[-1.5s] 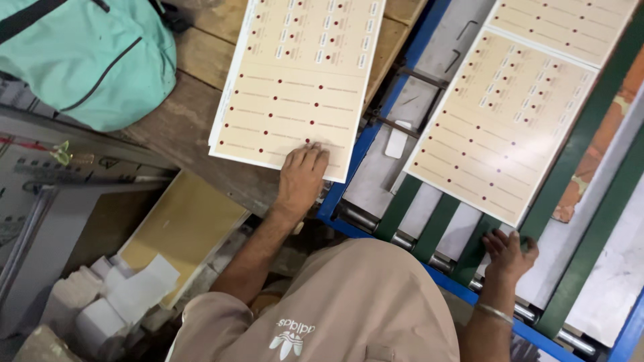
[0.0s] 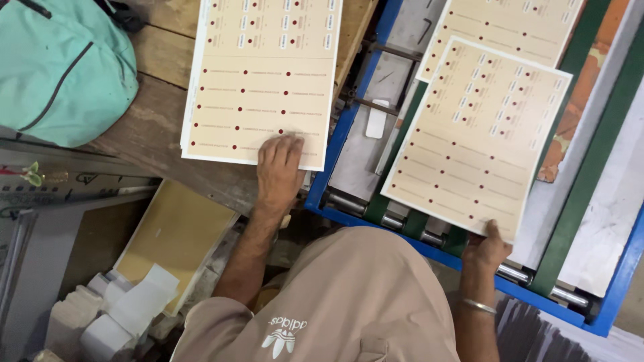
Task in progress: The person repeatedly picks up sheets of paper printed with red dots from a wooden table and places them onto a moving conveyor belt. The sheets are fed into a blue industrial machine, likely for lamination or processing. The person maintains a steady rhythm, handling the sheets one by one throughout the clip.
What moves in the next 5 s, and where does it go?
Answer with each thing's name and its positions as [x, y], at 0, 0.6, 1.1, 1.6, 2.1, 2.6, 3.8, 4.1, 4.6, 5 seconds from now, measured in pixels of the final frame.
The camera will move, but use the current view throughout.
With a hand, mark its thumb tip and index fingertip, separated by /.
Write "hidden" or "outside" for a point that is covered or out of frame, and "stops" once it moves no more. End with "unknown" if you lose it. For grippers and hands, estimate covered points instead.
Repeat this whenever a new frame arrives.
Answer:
beige sheet with red dots: [477, 138] [469, 146] [491, 122] [525, 24] stops
beige sheet with red dots: [264, 72] [270, 69] [275, 66] [275, 67] [273, 67] [278, 67] [458, 153] [467, 145] [482, 122] [527, 17]
beige sheet with red dots: hidden hidden hidden hidden hidden [199, 84] [269, 73] [270, 74] [273, 74] [274, 70]
left hand: [302, 164]/[300, 139] [299, 162]/[298, 143] [301, 164]/[296, 144] [299, 166]/[295, 144] [280, 166]/[284, 139] [312, 158]/[311, 129] [306, 164]/[302, 137] [307, 162]/[302, 141] [302, 160]/[301, 142] [297, 164]/[299, 142]
right hand: [492, 221]/[500, 215] [466, 236]/[472, 237] [480, 206]/[479, 201] [484, 206]/[471, 205] [470, 206]/[460, 204] [423, 189]/[413, 180] [464, 239]/[466, 236] [462, 232]/[466, 229] [475, 199]/[475, 194] [485, 196]/[468, 198]

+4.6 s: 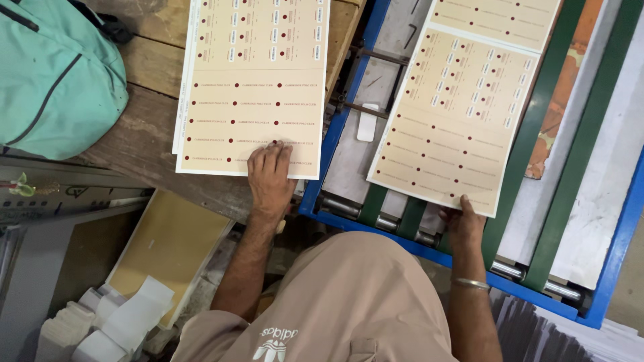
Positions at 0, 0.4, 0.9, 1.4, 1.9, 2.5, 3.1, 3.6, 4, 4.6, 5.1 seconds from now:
beige sheet with red dots: [455, 120] [487, 16] [487, 16] [487, 16] [487, 16] [487, 16] [487, 16] [487, 16] [487, 16] [487, 16] hidden
beige sheet with red dots: [257, 78] [257, 74] [257, 75] [330, 88] [471, 118] [448, 156] [452, 130] outside stops
beige sheet with red dots: hidden hidden hidden [206, 80] [206, 80] [258, 79] [257, 80] [257, 81] [253, 75] [335, 102] [462, 129]
left hand: [290, 163]/[288, 145] [285, 167]/[286, 145] [277, 164]/[279, 140] [370, 200]/[366, 163] [290, 165]/[289, 143] [294, 164]/[288, 144] [295, 166]/[288, 149] [296, 164]/[284, 146] [287, 169]/[282, 145] [379, 222]/[379, 191] unknown
right hand: [465, 197]/[465, 191] [475, 193]/[458, 196] [456, 197]/[446, 195] [401, 177]/[394, 168] [505, 200]/[511, 189] [468, 240]/[470, 236] [470, 213]/[471, 209] [478, 204]/[468, 203] [462, 209]/[452, 207] [411, 179]/[406, 169] [499, 204]/[506, 196]

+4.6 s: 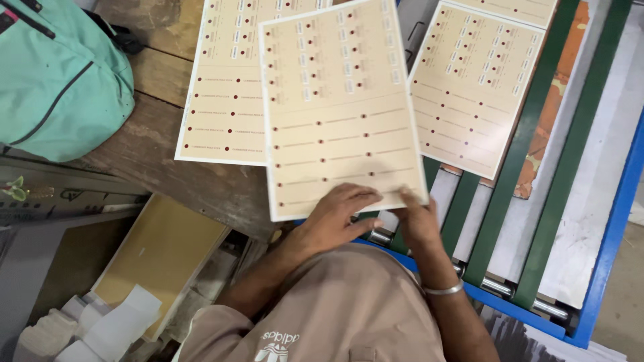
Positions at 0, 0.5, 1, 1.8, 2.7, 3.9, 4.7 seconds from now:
beige sheet with red dots: [342, 109] [450, 143] [457, 156] [437, 152] [497, 31] stops
beige sheet with red dots: [226, 75] [226, 75] [226, 75] [261, 73] [140, 35] [272, 85] [473, 149]
right hand: [404, 191]/[399, 183] [485, 220]/[491, 213] [484, 238]/[491, 231] [460, 233]/[466, 234] [453, 215]/[444, 216] [372, 202]/[364, 192] [466, 230]/[475, 225]

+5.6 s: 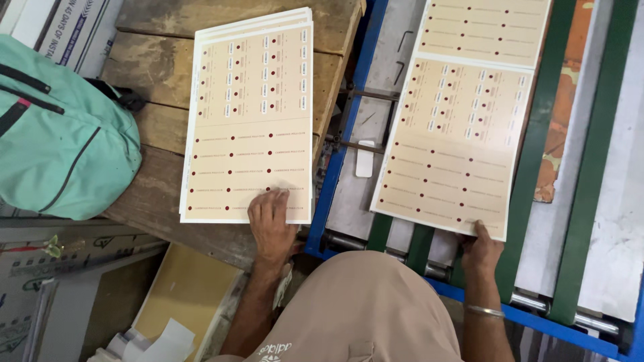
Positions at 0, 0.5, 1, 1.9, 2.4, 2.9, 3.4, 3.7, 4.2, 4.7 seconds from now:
beige sheet with red dots: [454, 146] [460, 38] stops
beige sheet with red dots: [251, 124] [249, 126] [251, 119] [463, 146] [441, 184] [446, 167] [445, 154] [445, 41] stops
beige sheet with red dots: hidden hidden [188, 129] [246, 120] [252, 122] [247, 123] [245, 127] [241, 130] [241, 135] [293, 139]
left hand: [293, 212]/[285, 191] [293, 213]/[283, 192] [288, 200]/[286, 173] [285, 207]/[284, 185] [290, 208]/[282, 187] [289, 208]/[282, 188] [287, 212]/[280, 190] [284, 216]/[278, 190] [279, 220]/[278, 195] [351, 225]/[349, 193]
right hand: [478, 221]/[483, 215] [484, 219]/[475, 218] [410, 205]/[401, 195] [505, 218]/[510, 212] [473, 262]/[477, 261] [471, 244]/[473, 245] [475, 221]/[474, 214] [478, 223]/[469, 224] [446, 221]/[439, 217] [366, 208]/[357, 196]

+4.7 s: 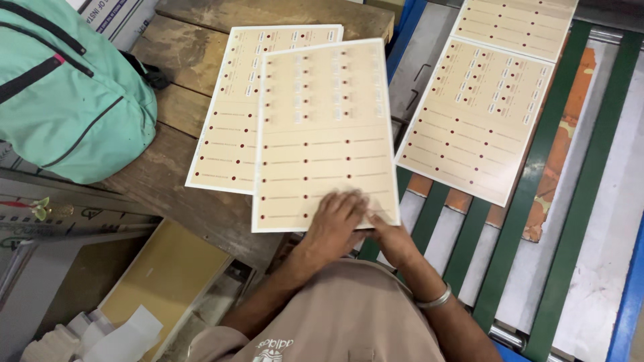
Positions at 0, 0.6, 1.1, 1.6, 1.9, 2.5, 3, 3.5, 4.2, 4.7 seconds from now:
beige sheet with red dots: [325, 133] [468, 165] [447, 193] [454, 169] [450, 154] [470, 83] stops
beige sheet with red dots: [229, 109] [229, 109] [280, 115] [281, 118] [280, 121] [275, 128] [303, 128] [426, 148] [439, 204] [444, 199]
beige sheet with red dots: hidden hidden hidden hidden hidden hidden [222, 129] [222, 129] [277, 124] [277, 124]
left hand: [357, 228]/[359, 198] [298, 203]/[292, 179] [299, 201]/[293, 179] [293, 205]/[295, 186] [293, 204]/[294, 187] [289, 210]/[292, 189] [341, 222]/[343, 192] [303, 212]/[294, 184] [293, 211]/[293, 187] [298, 208]/[293, 187]
right hand: [373, 215]/[364, 204] [495, 241]/[504, 234] [460, 286]/[464, 285] [462, 267]/[467, 267] [468, 253]/[467, 249] [473, 241]/[464, 240] [392, 226]/[384, 216] [483, 234]/[490, 223] [458, 300]/[464, 296] [461, 289]/[466, 285]

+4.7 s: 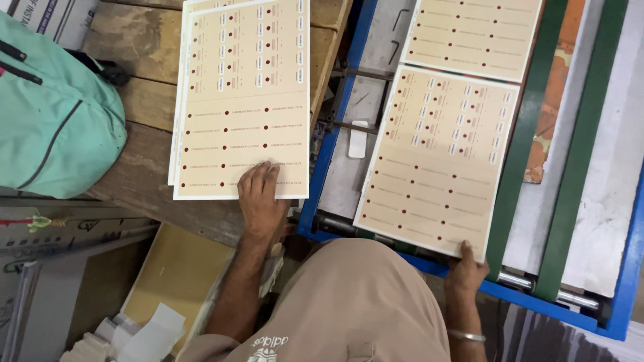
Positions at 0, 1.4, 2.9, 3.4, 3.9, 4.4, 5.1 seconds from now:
beige sheet with red dots: [439, 160] [477, 17] [477, 17] [477, 17] [477, 17] [477, 17] hidden
beige sheet with red dots: [245, 98] [231, 98] [432, 140] [439, 174] [435, 142] [414, 109] [414, 109]
beige sheet with red dots: hidden hidden [239, 93] [240, 95] [238, 104] [239, 103] [259, 125]
left hand: [286, 187]/[276, 166] [283, 186]/[271, 165] [298, 197]/[284, 169] [283, 188]/[277, 172] [281, 191]/[277, 174] [278, 192]/[275, 175] [308, 192]/[307, 179]
right hand: [466, 241]/[471, 237] [460, 205]/[454, 203] [478, 208]/[484, 198] [463, 251]/[469, 248] [466, 209]/[474, 201] [465, 211]/[456, 209] [357, 212]/[351, 193]

